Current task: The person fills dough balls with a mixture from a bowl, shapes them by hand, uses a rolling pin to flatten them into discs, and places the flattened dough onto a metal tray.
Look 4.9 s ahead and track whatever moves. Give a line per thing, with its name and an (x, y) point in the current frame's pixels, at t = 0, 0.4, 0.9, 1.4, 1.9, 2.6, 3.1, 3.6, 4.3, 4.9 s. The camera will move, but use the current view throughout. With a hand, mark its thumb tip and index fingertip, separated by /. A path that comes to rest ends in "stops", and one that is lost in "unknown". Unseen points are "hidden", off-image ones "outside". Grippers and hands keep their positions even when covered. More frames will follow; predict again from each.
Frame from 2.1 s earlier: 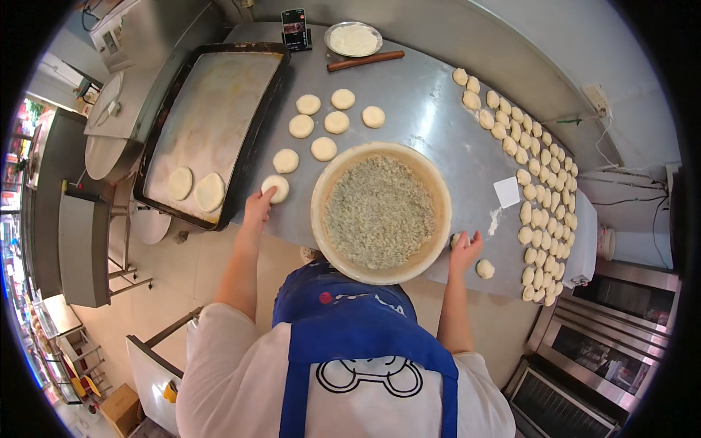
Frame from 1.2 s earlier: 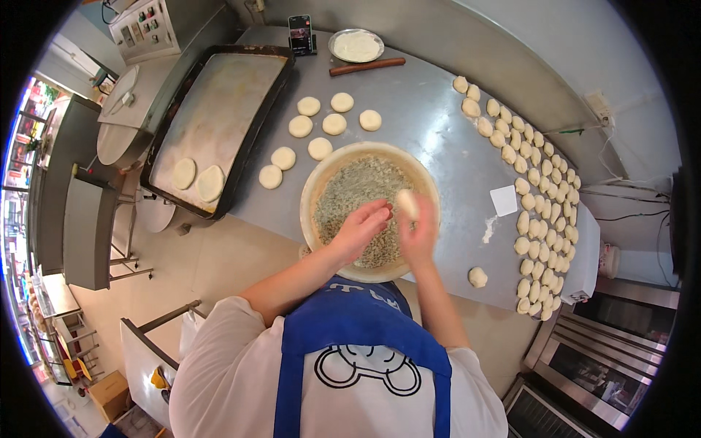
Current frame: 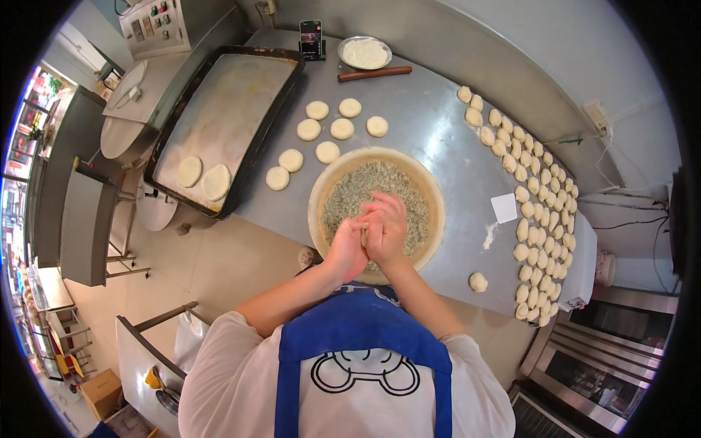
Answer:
round dough piece: (365, 234) (380, 222) (344, 234) (332, 239) (331, 232) (350, 230) (338, 237) (329, 235) (340, 238) (340, 239)
left hand: (358, 210)/(379, 208) (363, 207)/(379, 202) (325, 209)/(356, 210) (323, 224)/(339, 224) (325, 219)/(337, 216) (342, 219)/(360, 219) (338, 228)/(349, 224) (325, 225)/(338, 224) (338, 228)/(352, 226) (337, 228)/(349, 228)
right hand: (370, 218)/(362, 214) (379, 211)/(376, 202) (340, 228)/(333, 216) (341, 207)/(338, 206) (337, 243)/(339, 239) (385, 215)/(379, 226) (351, 247)/(362, 245) (365, 225)/(362, 233) (394, 211)/(377, 219) (376, 217)/(378, 224)

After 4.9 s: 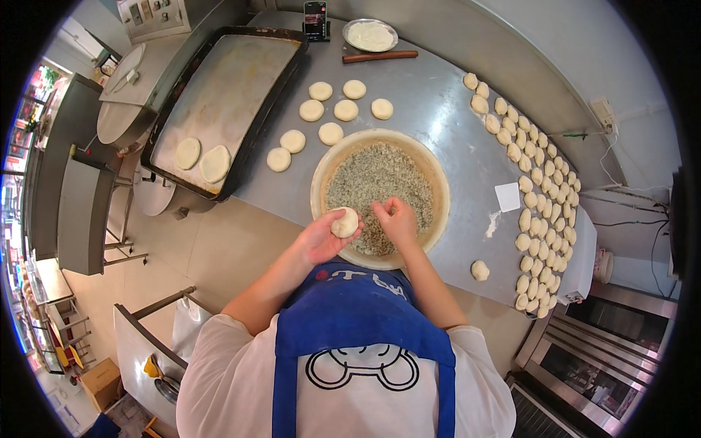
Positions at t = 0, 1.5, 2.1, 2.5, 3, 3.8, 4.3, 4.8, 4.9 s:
large beige bowl of filling: (380, 198) (380, 198) (380, 198) (380, 198) (380, 198) (380, 198) (354, 201) (416, 200) (418, 201)
round dough piece: (344, 222) (356, 208) (356, 213) (363, 197) (371, 202) (382, 210) (494, 218) (499, 228) (503, 216)
left hand: (341, 211)/(354, 211) (357, 198)/(362, 190) (372, 213)/(378, 198) (361, 197)/(366, 183) (361, 186)/(370, 185) (369, 196)/(386, 209) (297, 201)/(288, 199) (362, 192)/(351, 166) (392, 200)/(379, 178)
right hand: (381, 201)/(382, 208) (386, 207)/(387, 199) (365, 207)/(357, 200) (369, 198)/(366, 183) (360, 201)/(361, 206) (389, 200)/(382, 195) (504, 215)/(501, 212) (507, 224)/(505, 220) (512, 213)/(510, 208)

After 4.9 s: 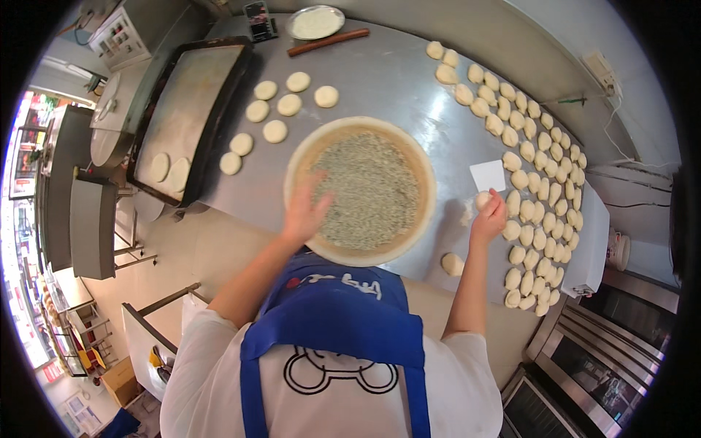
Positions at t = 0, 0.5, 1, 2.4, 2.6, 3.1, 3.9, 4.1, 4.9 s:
round dough piece: (483, 200) (401, 196) (277, 196) hidden hidden (260, 201) (320, 123) stops
round dough piece: (451, 264) (451, 264) (451, 264) (451, 264) (451, 264) (451, 264) (452, 261) (455, 256) (335, 215)
left hand: (330, 194)/(319, 172) (312, 183)/(331, 184) (280, 180)/(303, 176) (297, 189)/(292, 158) (294, 184)/(283, 156) (266, 210)/(259, 199) (264, 168)/(267, 166) (271, 173)/(276, 164) (334, 208)/(350, 201)
right hand: (491, 198)/(488, 191) (316, 194)/(311, 185) (286, 184)/(281, 174) (387, 233)/(386, 224) (385, 226)/(386, 219) (381, 228)/(381, 225) (455, 260)/(460, 267) (455, 253)/(466, 258) (336, 208)/(333, 196)

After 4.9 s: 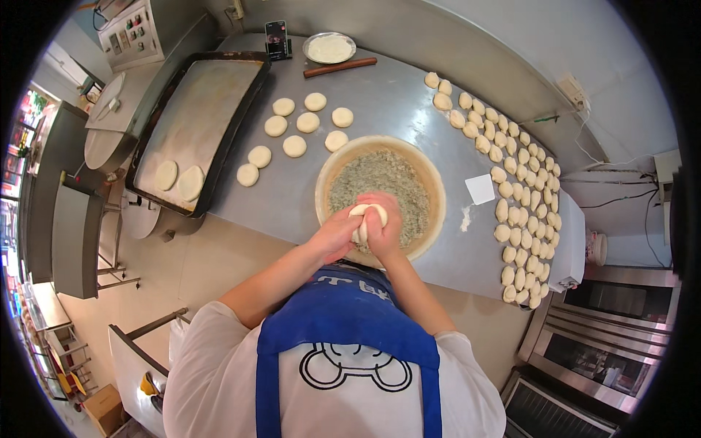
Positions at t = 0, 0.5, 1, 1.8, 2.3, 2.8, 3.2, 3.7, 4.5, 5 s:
round dough piece: (368, 218) (350, 209) (342, 221) (343, 225) (338, 242) (332, 229) (333, 221) (334, 219) (355, 219) (357, 215)
left hand: (365, 212)/(376, 207) (349, 206)/(359, 198) (339, 209)/(352, 204) (344, 211)/(363, 214) (326, 209)/(350, 213) (332, 214)/(339, 212) (328, 207)/(339, 206) (333, 208)/(343, 208) (351, 209)/(365, 210) (359, 208)/(366, 202)
right hand: (370, 210)/(364, 201) (356, 200)/(347, 193) (351, 208)/(341, 206) (349, 217)/(343, 200) (339, 219)/(334, 222) (342, 217)/(354, 211) (348, 233)/(356, 233) (371, 208)/(371, 216) (394, 193)/(386, 215) (362, 221)/(363, 199)

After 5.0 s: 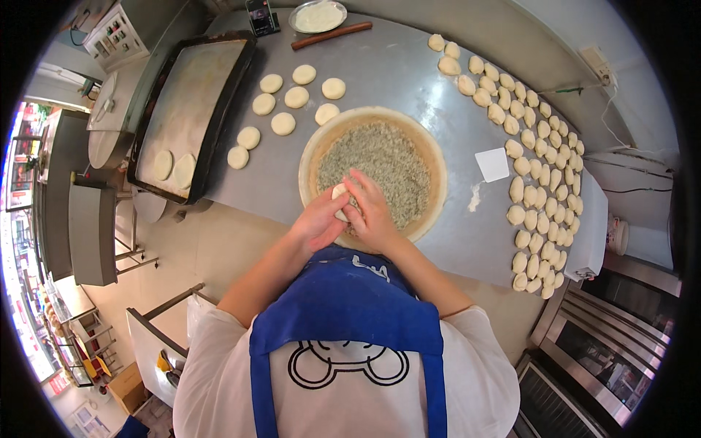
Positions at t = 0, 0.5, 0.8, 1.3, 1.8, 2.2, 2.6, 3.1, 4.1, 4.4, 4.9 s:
round dough piece: (341, 200) (341, 200) (342, 198) (345, 196) (350, 184) (343, 194) (344, 184) (385, 204) (377, 197) (336, 192) (312, 194)
left hand: (345, 191)/(355, 183) (346, 196)/(349, 182) (341, 188)/(348, 181) (359, 197)/(367, 180) (348, 184)/(354, 169) (329, 177)/(351, 172) (351, 181)/(357, 169) (374, 181)/(389, 188) (362, 175)/(380, 177) (333, 182)/(347, 180) (288, 184)/(314, 184)
right hand: (348, 205)/(348, 181) (356, 204)/(355, 198) (377, 191)/(378, 178) (355, 187)/(343, 186) (360, 179)/(350, 171) (341, 189)/(340, 193) (357, 172)/(342, 163) (399, 193)/(393, 183) (378, 193)/(373, 182) (329, 192)/(327, 180) (292, 196)/(289, 176)

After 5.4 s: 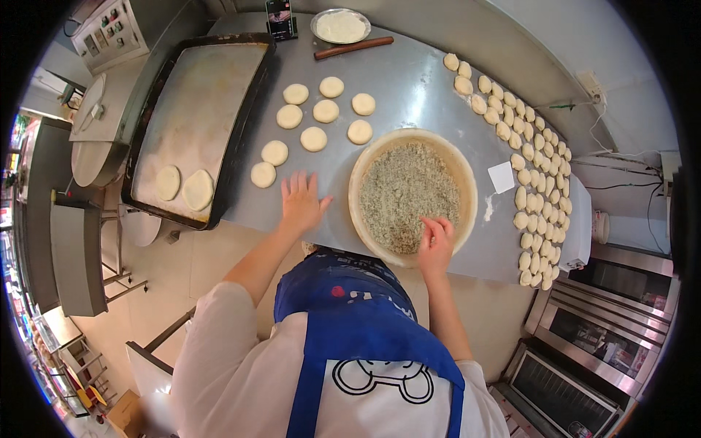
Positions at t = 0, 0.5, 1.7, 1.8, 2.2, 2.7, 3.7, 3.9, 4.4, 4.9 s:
large beige bowl of filling: (413, 197) (413, 197) (413, 197) (413, 197) (398, 193) (391, 303) outside outside hidden hidden
round dough piece: (328, 215) (306, 216) (304, 204) (304, 206) (298, 205) (297, 178) (306, 183) (294, 195) (346, 201) (347, 213)
left hand: (330, 208)/(315, 177) (327, 189)/(316, 160) (308, 187)/(298, 191) (309, 185)/(299, 186) (310, 179)/(304, 159) (295, 179)/(298, 167) (301, 179)/(303, 173) (292, 195)/(292, 190) (339, 200)/(338, 190) (339, 67)/(336, 59)
right hand: (422, 231)/(423, 221) (422, 235)/(422, 227) (426, 239)/(434, 230) (436, 244)/(454, 235) (414, 239)/(410, 235) (363, 343)/(366, 336) outside outside (371, 350)/(375, 347) (344, 302)/(348, 298)

